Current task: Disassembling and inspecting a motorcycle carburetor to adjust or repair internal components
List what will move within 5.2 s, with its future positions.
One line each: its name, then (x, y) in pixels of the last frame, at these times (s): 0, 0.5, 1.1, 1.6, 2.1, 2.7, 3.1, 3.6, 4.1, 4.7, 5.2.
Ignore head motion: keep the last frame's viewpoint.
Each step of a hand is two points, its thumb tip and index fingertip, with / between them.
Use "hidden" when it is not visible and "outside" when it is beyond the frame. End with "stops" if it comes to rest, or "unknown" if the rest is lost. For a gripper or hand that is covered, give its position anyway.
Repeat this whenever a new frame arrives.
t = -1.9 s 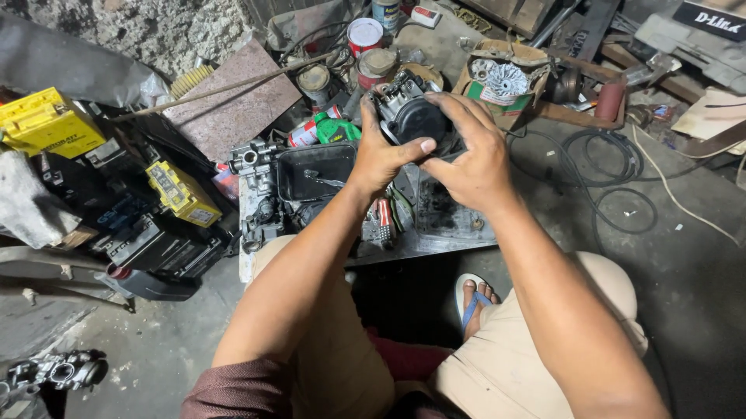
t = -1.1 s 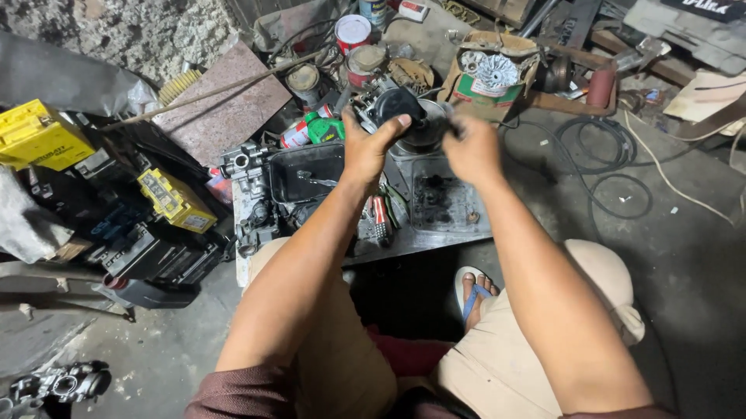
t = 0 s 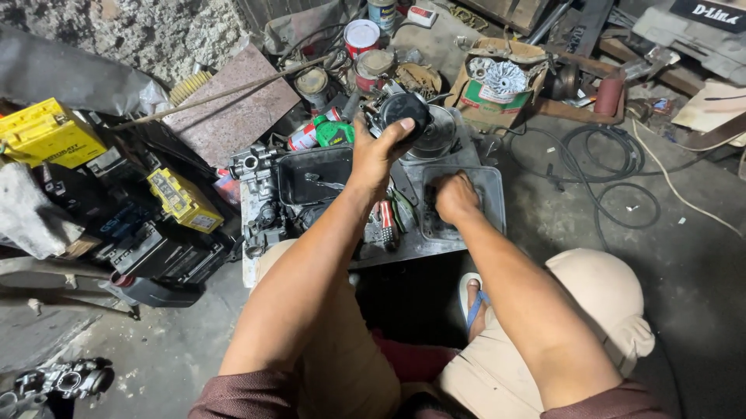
left hand: (413, 118)/(380, 108) (411, 119)/(379, 107) (413, 116)/(377, 104) (411, 118)/(379, 106) (408, 114)/(375, 105) (404, 115)/(372, 106) (401, 111)/(364, 106) (412, 112)/(373, 105) (414, 115)/(376, 107) (418, 117)/(383, 109) (418, 116)/(385, 112)
right hand: (441, 194)/(442, 191) (434, 190)/(437, 188) (431, 188)/(434, 192) (428, 189)/(428, 192) (440, 192)/(444, 186) (430, 214)/(435, 209) (444, 172)/(448, 171) (440, 121)/(447, 108) (433, 124)/(434, 115) (433, 124)/(435, 116) (442, 122)/(443, 115)

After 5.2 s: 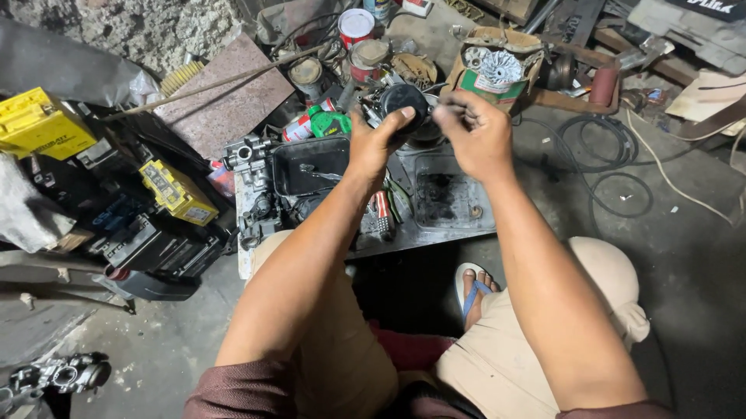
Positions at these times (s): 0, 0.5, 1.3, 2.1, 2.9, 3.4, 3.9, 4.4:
right hand: (438, 110)/(439, 103) (461, 184)/(461, 184) (432, 200)/(437, 198) (428, 196)/(437, 191) (422, 190)/(427, 186) (433, 188)/(425, 181) (425, 183)/(417, 182) (424, 187)/(419, 183)

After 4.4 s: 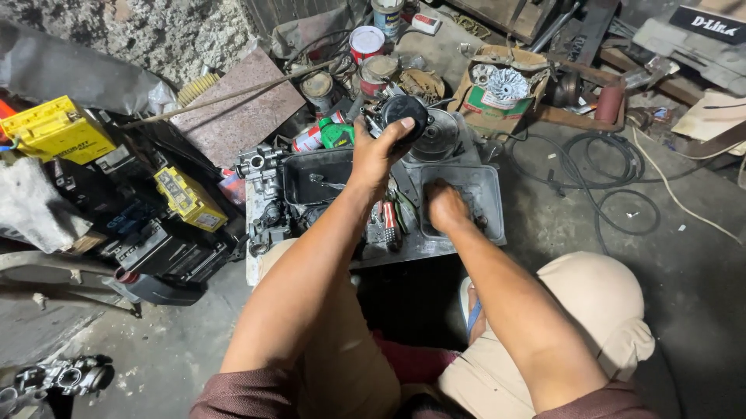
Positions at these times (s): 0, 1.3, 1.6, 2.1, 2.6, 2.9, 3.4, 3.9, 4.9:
small screw: hidden hidden hidden hidden hidden hidden (438, 126) (440, 125) (422, 132)
left hand: (412, 116)/(378, 110) (413, 116)/(374, 110) (414, 115)/(376, 110) (414, 117)/(379, 111) (414, 118)/(379, 112) (421, 115)/(383, 110) (424, 121)/(373, 116) (416, 121)/(361, 116) (436, 141)/(371, 108)
right hand: (431, 197)/(427, 194) (448, 194)/(450, 198) (449, 197)/(450, 196) (450, 197)/(447, 198) (447, 198)/(450, 197) (446, 164)/(449, 169) (442, 136)/(459, 102) (442, 132)/(467, 96) (421, 135)/(428, 121)

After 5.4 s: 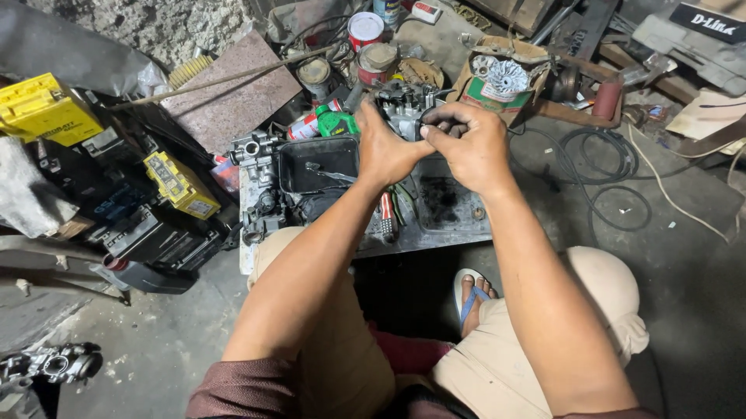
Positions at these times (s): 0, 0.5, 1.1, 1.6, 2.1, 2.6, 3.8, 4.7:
metal carburetor with black cap: (404, 111) (404, 112) (405, 112) (404, 111) (372, 100) (370, 97) (360, 103) (362, 105)
stars-and-stripes screwdriver: (386, 213) (386, 213) (386, 213) (386, 213) (386, 213) (386, 204) (444, 107) (444, 107)
left hand: (436, 134)/(369, 98) (434, 133)/(371, 95) (432, 132)/(373, 98) (433, 135)/(368, 100) (400, 105)/(345, 101) (394, 103)/(346, 100) (382, 114)/(321, 100) (386, 118)/(319, 103)
right hand: (428, 133)/(426, 119) (427, 137)/(424, 125) (427, 129)/(428, 122) (427, 113)/(426, 108) (398, 216)/(402, 210) (389, 223)/(397, 214) (457, 101)/(467, 95) (451, 108)/(464, 93)

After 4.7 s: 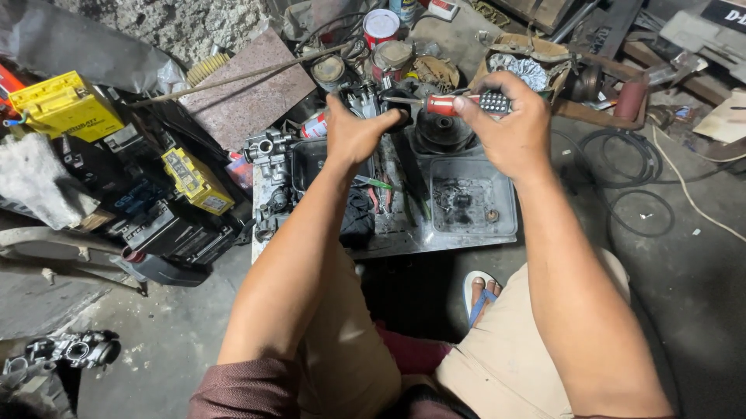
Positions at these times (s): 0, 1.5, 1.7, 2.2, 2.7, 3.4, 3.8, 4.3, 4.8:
metal carburetor with black cap: (373, 101) (364, 99) (363, 100) (362, 100) (362, 97) (353, 88) (357, 88) stops
stars-and-stripes screwdriver: (455, 105) (464, 102) (456, 110) (457, 107) (460, 112) (477, 108) (477, 109) (477, 109) (470, 119)
left hand: (396, 115)/(331, 99) (394, 117)/(320, 87) (394, 118)/(319, 87) (394, 118)/(316, 84) (393, 118)/(319, 81) (379, 95)/(308, 94) (382, 98)/(311, 93) (386, 99)/(313, 88) (392, 113)/(314, 74)
right hand: (462, 105)/(476, 91) (490, 110)/(498, 81) (492, 86)/(483, 106) (483, 114)/(491, 92) (474, 105)/(479, 107) (490, 102)/(504, 98) (489, 102)/(504, 96) (490, 101)/(505, 97) (510, 83)/(502, 109)

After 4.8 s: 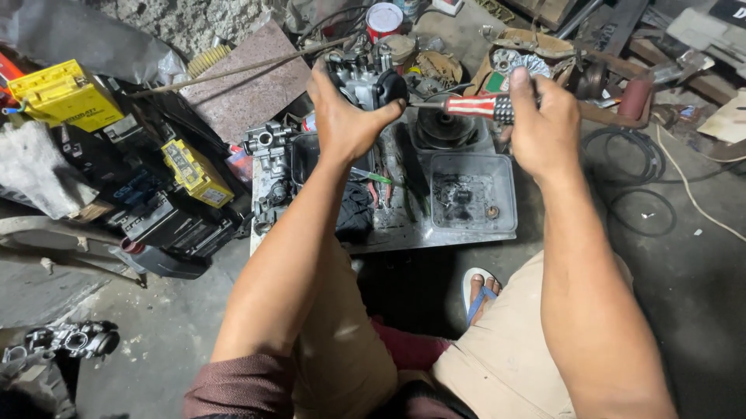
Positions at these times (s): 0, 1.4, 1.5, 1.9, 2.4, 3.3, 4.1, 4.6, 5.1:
metal carburetor with black cap: (366, 81) (359, 79) (360, 78) (361, 79) (362, 77) (357, 75) (354, 71) stops
left hand: (396, 104)/(318, 64) (390, 101)/(312, 62) (390, 102)/(315, 61) (391, 104)/(316, 62) (392, 101)/(315, 62) (389, 101)/(308, 62) (389, 96)/(306, 58) stops
right hand: (517, 74)/(508, 101) (493, 108)/(500, 96) (506, 87)/(494, 114) (502, 93)/(487, 113) (505, 112)/(506, 95) (514, 81)/(495, 114) (500, 104)/(497, 98) (503, 85)/(489, 108) (500, 101)/(497, 98)

